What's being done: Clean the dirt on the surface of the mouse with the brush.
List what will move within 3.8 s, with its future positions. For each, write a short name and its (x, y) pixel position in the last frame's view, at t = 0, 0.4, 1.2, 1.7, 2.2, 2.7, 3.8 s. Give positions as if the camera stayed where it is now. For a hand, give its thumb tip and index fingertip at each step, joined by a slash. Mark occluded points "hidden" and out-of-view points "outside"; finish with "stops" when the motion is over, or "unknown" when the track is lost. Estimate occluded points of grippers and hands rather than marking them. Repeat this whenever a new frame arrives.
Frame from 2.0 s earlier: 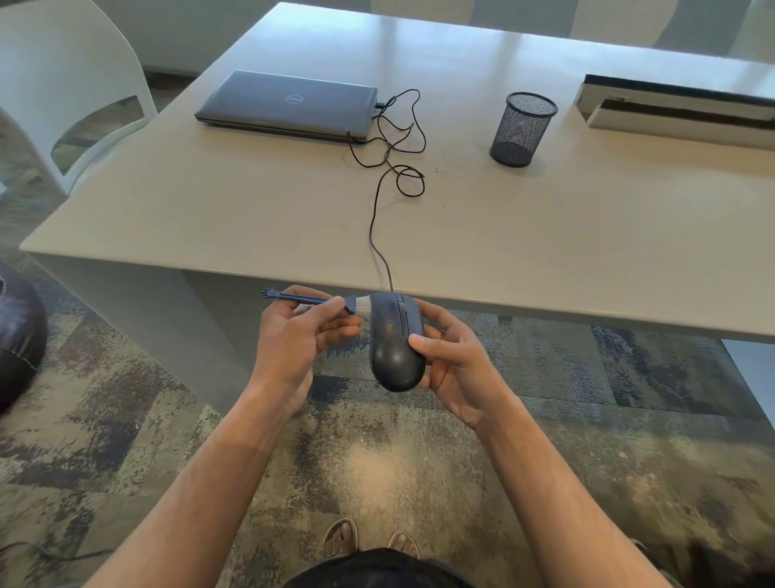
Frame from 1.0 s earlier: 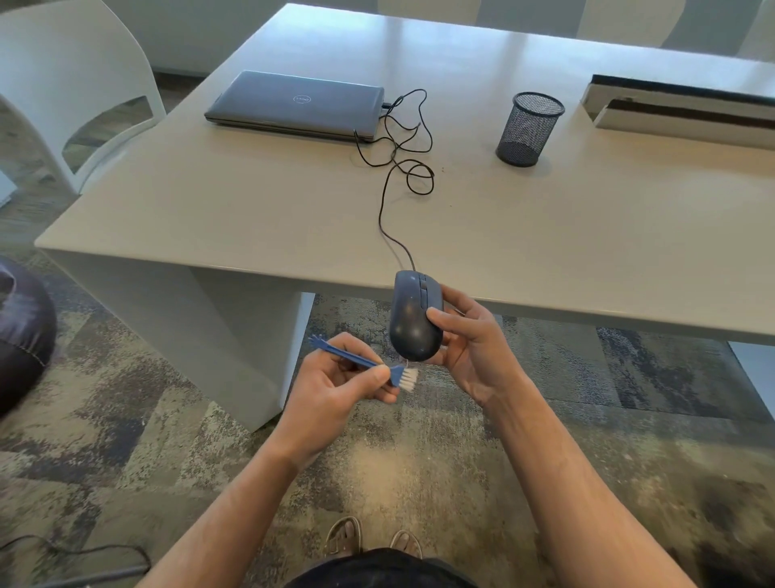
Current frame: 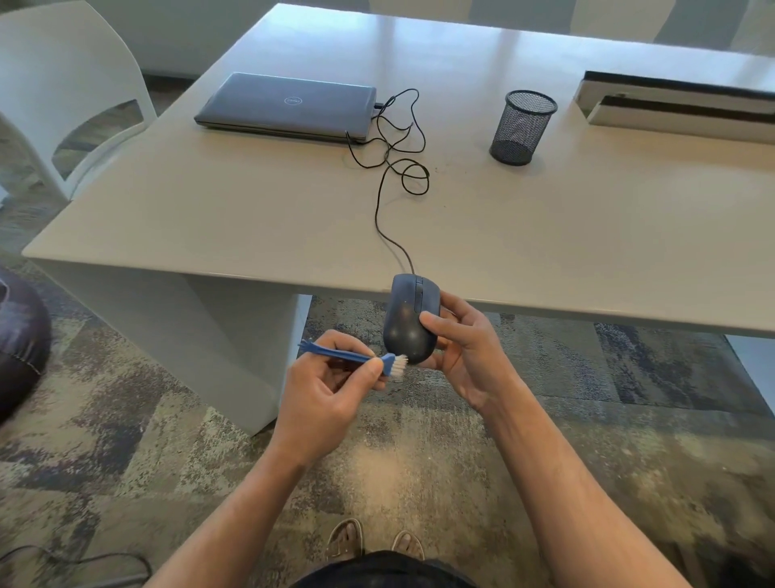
black wired computer mouse: (412, 318) (407, 327) (404, 340) (407, 351) (402, 367) stops
small blue brush with white bristles: (354, 356) (364, 337) (372, 313) (370, 297) (349, 262) (348, 273) (363, 282)
left hand: (376, 362)/(372, 358) (386, 342)/(378, 338) (387, 319)/(387, 318) (383, 305)/(385, 307) (362, 269)/(368, 273) (354, 282)/(361, 289) (368, 295)/(378, 309)
right hand: (416, 320)/(415, 293) (414, 330)/(410, 304) (412, 342)/(411, 309) (415, 354)/(411, 316) (412, 373)/(404, 327) (412, 381)/(406, 331) (413, 380)/(405, 330)

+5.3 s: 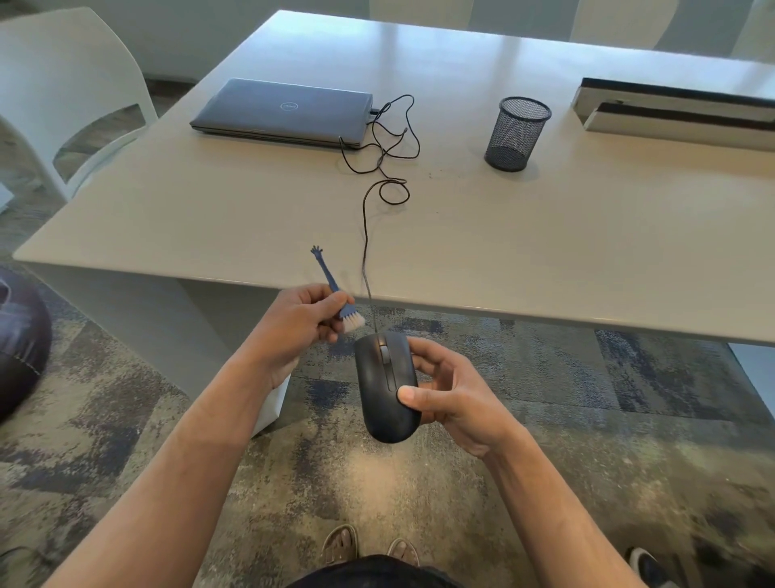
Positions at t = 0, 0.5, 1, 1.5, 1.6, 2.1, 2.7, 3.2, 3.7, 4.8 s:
black wired computer mouse: (387, 387) (390, 382) (389, 381) (385, 374) (384, 372) (376, 372) (376, 381) (359, 371) (364, 377) (352, 338)
small blue brush with white bristles: (335, 290) (341, 306) (342, 309) (341, 319) (350, 325) (369, 334) (382, 344) (425, 275) (396, 292) (420, 335)
left hand: (343, 296)/(357, 311) (348, 315)/(356, 332) (348, 322)/(354, 338) (351, 328)/(363, 338) (363, 338)/(375, 346) (378, 343)/(390, 355) (388, 365)/(390, 370) (370, 379)/(366, 299) (373, 389)/(370, 335) (354, 332)/(353, 307)
right hand: (396, 393)/(387, 342) (401, 388)/(394, 338) (399, 388)/(394, 336) (391, 380)/(397, 328) (388, 378)/(397, 327) (394, 390)/(400, 332) (366, 323)/(376, 340) (424, 252)/(427, 273) (391, 272)/(398, 290) (425, 316)/(424, 331)

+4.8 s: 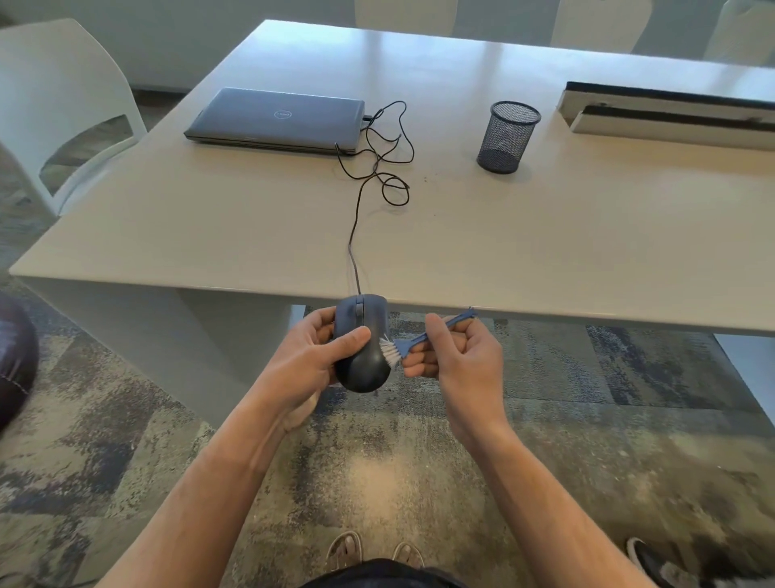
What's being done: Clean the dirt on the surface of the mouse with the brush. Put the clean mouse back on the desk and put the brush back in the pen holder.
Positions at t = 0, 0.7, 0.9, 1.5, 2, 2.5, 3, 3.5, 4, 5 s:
black wired computer mouse: (361, 342) (361, 322) (362, 323) (361, 312) (367, 319) (392, 371) (396, 386) (397, 391) (396, 376) (425, 243)
small blue brush with white bristles: (427, 336) (424, 365) (451, 342) (446, 351) (441, 348) (424, 334) (425, 333) (449, 305) (469, 319) (539, 254)
left hand: (364, 335)/(359, 310) (362, 311)/(351, 295) (364, 310)/(349, 295) (364, 298)/(343, 286) (368, 312)/(357, 294) (388, 395)/(385, 331) (392, 408)/(391, 345) (391, 416)/(392, 348) (390, 398)/(390, 334) (428, 250)/(420, 216)
right hand: (432, 317)/(431, 332) (425, 347)/(424, 359) (453, 327)/(451, 338) (451, 337)/(451, 345) (452, 330)/(448, 339) (422, 312)/(420, 323) (415, 311)/(416, 326) (446, 279)/(446, 297) (476, 296)/(469, 318) (551, 231)/(541, 247)

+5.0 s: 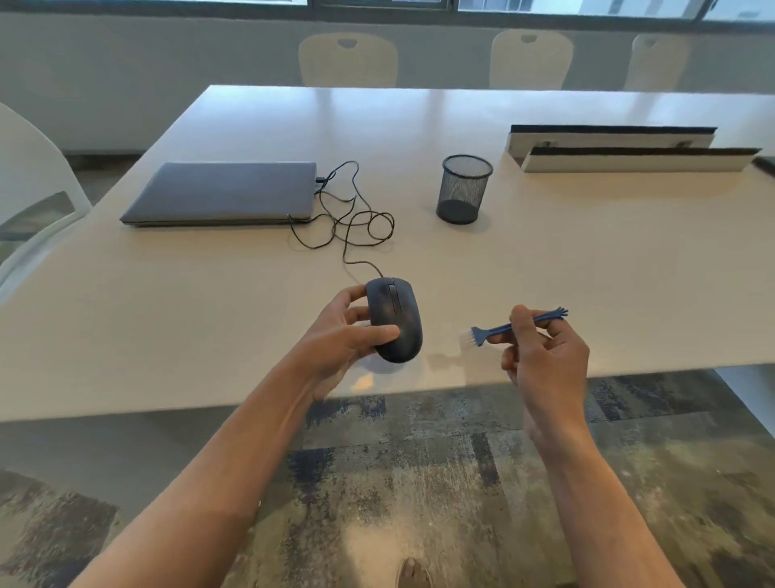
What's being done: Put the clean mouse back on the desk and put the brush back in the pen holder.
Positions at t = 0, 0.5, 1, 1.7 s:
black wired computer mouse: (394, 319) (413, 261) stops
small blue brush with white bristles: (515, 325) (524, 262) (502, 214) (489, 147)
left hand: (397, 332)/(384, 290) (417, 269)/(403, 238) (410, 259)/(395, 229) (368, 258)/(360, 245)
right hand: (523, 300)/(516, 317) (527, 244)/(529, 252) (506, 194)/(511, 203) (498, 128)/(496, 145)

